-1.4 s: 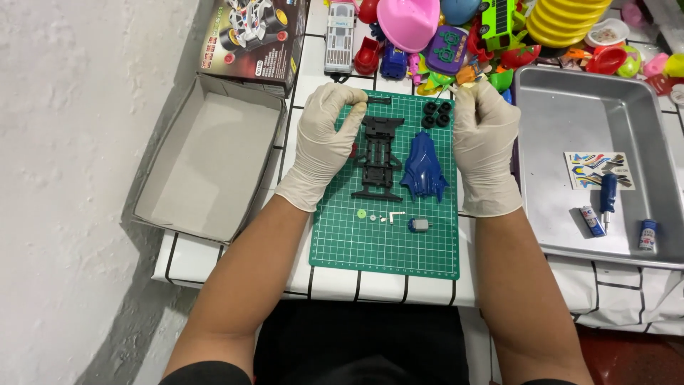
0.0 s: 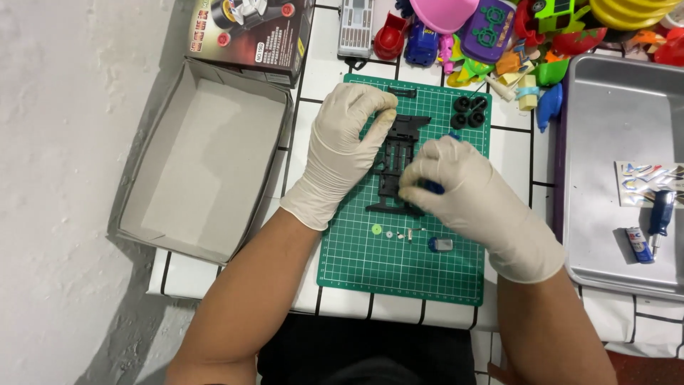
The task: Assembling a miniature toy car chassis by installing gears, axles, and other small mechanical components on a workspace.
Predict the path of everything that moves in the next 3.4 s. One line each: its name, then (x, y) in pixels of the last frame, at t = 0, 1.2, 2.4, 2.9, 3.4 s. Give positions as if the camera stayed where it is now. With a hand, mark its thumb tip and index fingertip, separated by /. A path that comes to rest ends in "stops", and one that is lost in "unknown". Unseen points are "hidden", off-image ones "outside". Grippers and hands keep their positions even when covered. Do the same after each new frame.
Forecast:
small metal contact clip: (401, 236) (407, 176) (418, 143) (404, 169) hidden
left hand: (392, 108)/(395, 105) (409, 122)/(413, 117) (415, 139)/(417, 135) (394, 135)/(405, 106) (388, 143)/(404, 112)
right hand: (405, 190)/(405, 190) (414, 172)/(411, 167) (423, 144)/(425, 141) (408, 167)/(406, 171) (395, 173)/(395, 177)

